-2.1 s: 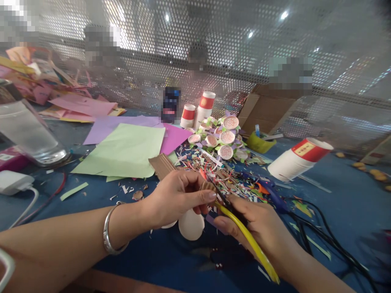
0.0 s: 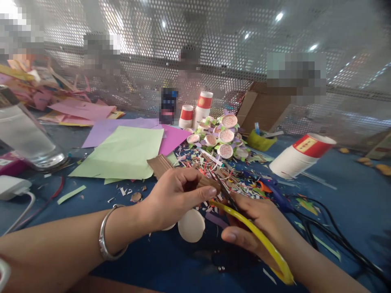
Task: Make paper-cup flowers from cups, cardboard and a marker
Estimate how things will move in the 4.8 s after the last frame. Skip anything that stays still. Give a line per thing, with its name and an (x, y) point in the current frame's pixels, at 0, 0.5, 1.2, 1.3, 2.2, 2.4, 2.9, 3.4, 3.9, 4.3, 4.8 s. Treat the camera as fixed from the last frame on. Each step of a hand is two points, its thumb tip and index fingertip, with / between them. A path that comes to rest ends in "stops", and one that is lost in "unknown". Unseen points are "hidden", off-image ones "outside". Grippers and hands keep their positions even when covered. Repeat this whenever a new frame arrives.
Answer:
scissors with yellow and red handles: (238, 217) (239, 206) (240, 214) (239, 215) (241, 213) (243, 208) (237, 212) (237, 218) (239, 218) (240, 217) (244, 204)
small brown cardboard disc: (209, 186) (206, 180) (205, 180) (205, 181) (208, 184) (204, 178) (206, 180) (209, 188) (210, 190) (211, 192) (202, 182)
left hand: (225, 190)/(214, 200) (217, 184)/(204, 188) (217, 186)/(212, 193) (217, 186)/(211, 195) (218, 188)/(211, 195) (214, 183)/(214, 188) (213, 181)/(210, 185) (216, 189)/(210, 196) (217, 191)/(216, 195) (219, 194)/(218, 198) (208, 187)/(207, 183)
right hand: (218, 231)/(216, 217) (219, 203)/(225, 212) (235, 249)/(214, 205) (231, 250)/(212, 206) (219, 208)/(224, 216) (220, 207)/(221, 207) (220, 241)/(226, 218) (220, 247)/(224, 219) (222, 237)/(219, 213) (219, 230)/(217, 211) (223, 206)/(226, 207)

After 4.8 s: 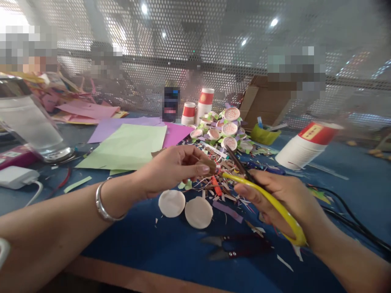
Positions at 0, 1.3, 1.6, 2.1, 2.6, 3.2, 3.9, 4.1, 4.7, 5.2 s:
scissors with yellow and red handles: (252, 185) (245, 193) (245, 195) (245, 194) (244, 193) (243, 194) (245, 195) (244, 194) (246, 196) (247, 198)
small brown cardboard disc: (207, 166) (180, 179) (181, 180) (197, 202) (198, 212) (198, 215) (199, 214) (198, 214) (201, 216) (207, 180)
left hand: (214, 169)/(213, 168) (181, 173)/(182, 174) (178, 184)/(180, 179) (194, 203)/(195, 196) (198, 218)/(199, 205) (197, 214)/(205, 215) (197, 235)/(199, 207) (201, 215)/(203, 209) (199, 215)/(202, 210) (211, 182)/(213, 183)
right hand: (230, 187)/(233, 192) (241, 192)/(243, 187) (239, 193)/(240, 188) (237, 195)/(239, 188) (237, 194)/(240, 191) (236, 194)/(241, 192) (237, 195)/(240, 190) (236, 195)/(241, 191) (239, 195)/(240, 192) (253, 178)/(255, 175)

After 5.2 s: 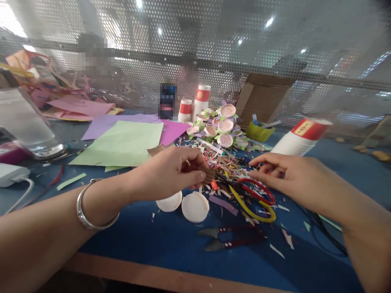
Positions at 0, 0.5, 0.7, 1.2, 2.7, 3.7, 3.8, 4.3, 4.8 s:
small brown cardboard disc: (204, 173) (199, 159) (199, 153) (195, 149) (199, 155) stops
blue hot glue gun: (263, 167) (263, 167) (263, 167) (279, 164) (269, 155) (264, 161) (264, 161) (264, 161) (279, 150)
left hand: (207, 175)/(210, 177) (203, 157)/(200, 158) (202, 155)/(198, 156) (199, 152)/(196, 152) (201, 160)/(202, 151) (205, 162)/(204, 153) (205, 162)/(205, 154) (204, 163)/(204, 154) (202, 159)/(202, 151)
right hand: (248, 172)/(251, 170) (259, 168)/(272, 174) (267, 169)/(277, 173) (274, 167)/(281, 173) (249, 167)/(266, 187) (246, 172)/(248, 182) (246, 172)/(247, 181) (246, 171)/(250, 180) (257, 154)/(274, 172)

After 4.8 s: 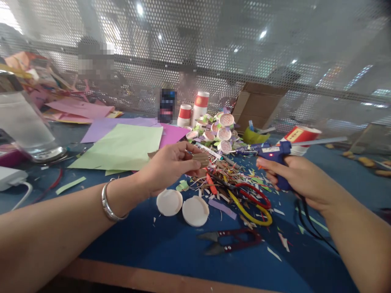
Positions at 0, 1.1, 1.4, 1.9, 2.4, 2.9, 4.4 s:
small brown cardboard disc: (200, 160) (202, 162) (202, 164) (200, 163) (201, 173) (201, 176) (208, 183)
blue hot glue gun: (274, 156) (257, 168) stops
purple paper petal strip: (218, 205) (218, 205) (218, 205) (224, 192) (214, 173) (212, 175) (226, 182)
left hand: (202, 164)/(202, 156) (202, 167)/(204, 160) (202, 169)/(205, 161) (203, 167)/(204, 163) (210, 172)/(206, 170) (212, 170)/(207, 171) (212, 189)/(213, 184)
right hand: (254, 160)/(270, 177) (243, 175)/(246, 178) (222, 210)/(220, 208) (225, 187)/(224, 192) (225, 180)/(220, 175) (224, 183)/(217, 180) (213, 184)/(214, 190)

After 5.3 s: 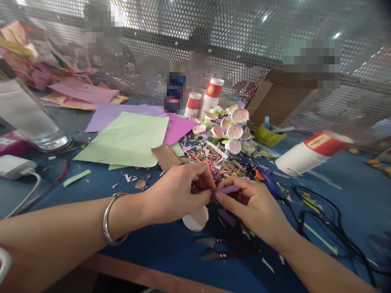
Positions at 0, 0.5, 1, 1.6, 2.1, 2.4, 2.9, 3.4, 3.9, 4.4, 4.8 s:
small brown cardboard disc: (213, 193) (212, 189) (216, 195) (207, 172) (207, 169) (206, 168) (204, 165) (205, 166) (205, 161) stops
blue hot glue gun: (268, 179) (268, 179) (268, 179) (268, 179) (268, 179) (277, 159) (295, 156) (298, 165) (285, 164) (279, 171) (273, 173)
purple paper petal strip: (227, 190) (212, 177) (203, 182) (194, 165) (193, 163) (192, 162) (190, 161) (191, 162) (190, 158) stops
left hand: (212, 195)/(212, 191) (222, 199)/(216, 187) (222, 208)/(217, 185) (214, 182)/(207, 165) (213, 179)/(206, 163) (211, 178)/(204, 162) (209, 176)/(202, 159) (211, 176)/(202, 159) (212, 174)/(202, 156) stops
right hand: (214, 193)/(215, 196) (217, 191)/(219, 196) (229, 186)/(231, 197) (265, 177)/(270, 181) (262, 180)/(268, 180) (272, 170)/(282, 171) (290, 163)/(298, 175) (288, 172)/(279, 174) (264, 177)/(261, 188) (257, 182)/(263, 206) (251, 185)/(262, 205)

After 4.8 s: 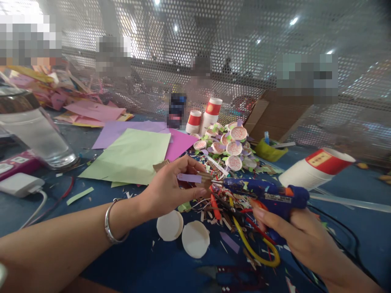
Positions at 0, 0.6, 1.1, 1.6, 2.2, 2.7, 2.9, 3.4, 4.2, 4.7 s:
blue hot glue gun: (274, 196) (274, 197) (271, 197) (272, 197) (268, 198) (274, 183) (267, 185) (269, 197) stops
right hand: (253, 207)/(266, 230) (253, 207)/(267, 230) (253, 207)/(257, 222) (254, 207)/(253, 216) (252, 204)/(251, 214) (256, 187)/(275, 209) (253, 187)/(269, 205) (242, 207)/(244, 210) (228, 240)/(224, 242) (229, 242)/(228, 245)

